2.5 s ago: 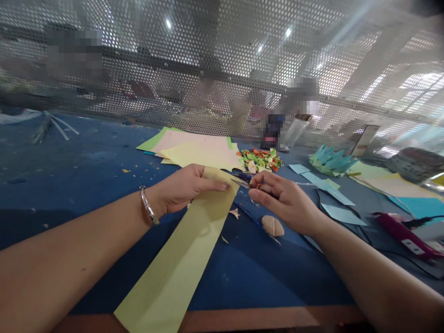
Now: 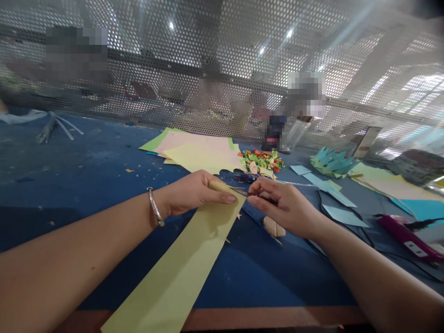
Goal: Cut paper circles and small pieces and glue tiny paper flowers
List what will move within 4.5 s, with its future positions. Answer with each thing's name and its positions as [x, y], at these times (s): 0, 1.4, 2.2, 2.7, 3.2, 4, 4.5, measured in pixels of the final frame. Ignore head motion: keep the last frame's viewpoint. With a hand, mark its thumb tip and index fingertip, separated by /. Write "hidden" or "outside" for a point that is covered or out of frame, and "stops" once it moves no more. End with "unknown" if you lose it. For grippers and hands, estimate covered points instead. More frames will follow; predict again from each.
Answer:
long yellow paper strip: [182, 261] [191, 259] [192, 258] [192, 259] [195, 257] [200, 259] [200, 259]

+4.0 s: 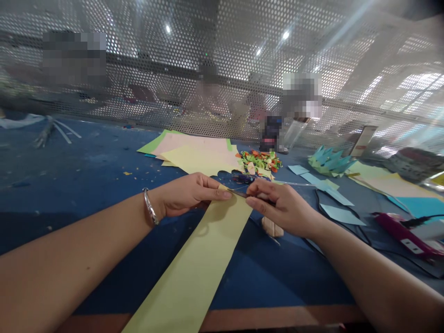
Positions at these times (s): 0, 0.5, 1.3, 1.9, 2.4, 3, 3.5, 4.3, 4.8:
long yellow paper strip: [196, 261] [196, 261] [196, 261] [202, 261] [202, 261] [201, 260] [202, 261] [191, 265] [168, 264]
left hand: [237, 199]/[235, 205] [238, 202]/[234, 207] [241, 201]/[233, 210] [239, 199]/[236, 208] [238, 200]/[233, 212] [241, 202]/[235, 211] [239, 205]/[235, 212] [239, 208]/[235, 213] [239, 208]/[233, 213]

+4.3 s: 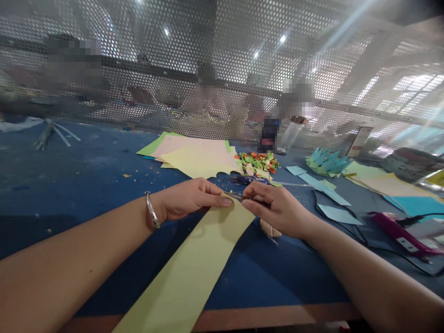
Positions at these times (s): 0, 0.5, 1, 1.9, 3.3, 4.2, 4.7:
long yellow paper strip: [191, 265] [170, 265] [163, 265] [142, 219] [156, 205] stops
small thread snips: [244, 199] [244, 198] [244, 197] [253, 181] [249, 201] stops
tiny pink and yellow paper flower: hidden hidden hidden [219, 205] hidden [224, 197] [226, 195]
left hand: [237, 209]/[234, 214] [237, 209]/[232, 214] [236, 208]/[230, 214] [177, 164]/[175, 164] [222, 213]/[218, 211] [223, 200]/[226, 199] [225, 198]/[228, 197]
right hand: [243, 203]/[245, 205] [243, 203]/[245, 205] [241, 203]/[244, 205] [252, 187]/[257, 183] [252, 195]/[262, 201] [254, 192]/[262, 195] [252, 191]/[265, 200]

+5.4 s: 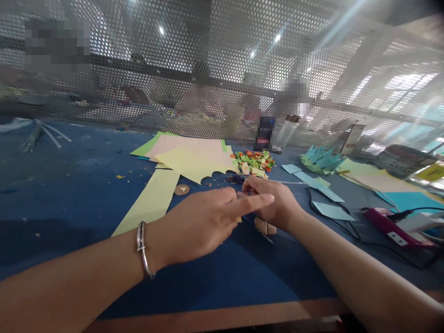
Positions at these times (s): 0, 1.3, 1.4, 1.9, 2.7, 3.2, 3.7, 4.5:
tiny pink and yellow paper flower: hidden [232, 192] [232, 193] [234, 194] [233, 194] [231, 198] [228, 202] [223, 219]
left hand: [236, 220]/[268, 201] [229, 199]/[246, 169] [229, 200]/[250, 173] [235, 204]/[245, 169] [231, 196]/[233, 169] [231, 195]/[230, 181] [229, 193]/[229, 180] [225, 213]/[231, 206]
right hand: [244, 196]/[247, 195] [237, 193]/[236, 196] [236, 196]/[234, 196] [237, 195]/[238, 199] [239, 197]/[238, 197] [238, 200]/[234, 200] [237, 204]/[232, 207] [231, 220]/[219, 211]

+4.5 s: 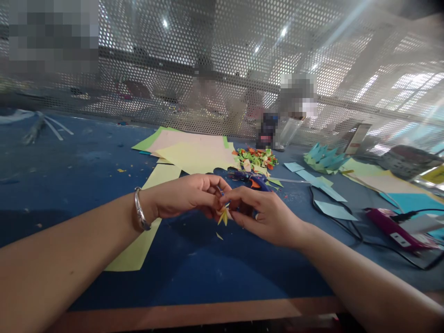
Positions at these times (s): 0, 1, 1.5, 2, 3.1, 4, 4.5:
tiny pink and yellow paper flower: [224, 215] [233, 206] [233, 199] [236, 195] stops
left hand: [227, 208]/[233, 201] [236, 190]/[237, 186] [233, 196]/[235, 186] [230, 183]/[230, 178] [227, 189]/[237, 189] [235, 192]/[234, 190] [230, 198]/[231, 198]
right hand: [233, 215]/[221, 206] [237, 212]/[234, 201] [238, 207]/[237, 196] [239, 201]/[239, 192] [241, 195]/[241, 189] [238, 196]/[238, 190] [240, 199]/[235, 191]

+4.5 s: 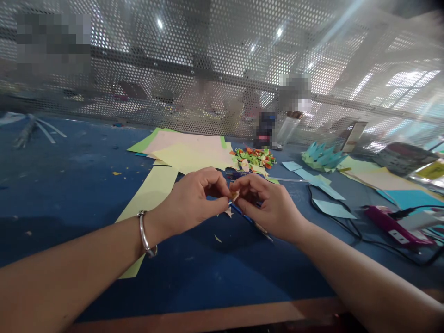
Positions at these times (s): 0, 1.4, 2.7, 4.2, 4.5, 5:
left hand: [227, 200]/[228, 201] [230, 195]/[227, 193] [225, 198]/[229, 198] [220, 194]/[220, 200] [218, 192]/[219, 197] [220, 191]/[219, 196]
right hand: [238, 201]/[233, 193] [238, 195]/[235, 190] [238, 195]/[234, 196] [234, 194]/[228, 201] [235, 194]/[232, 205] [236, 194]/[236, 202]

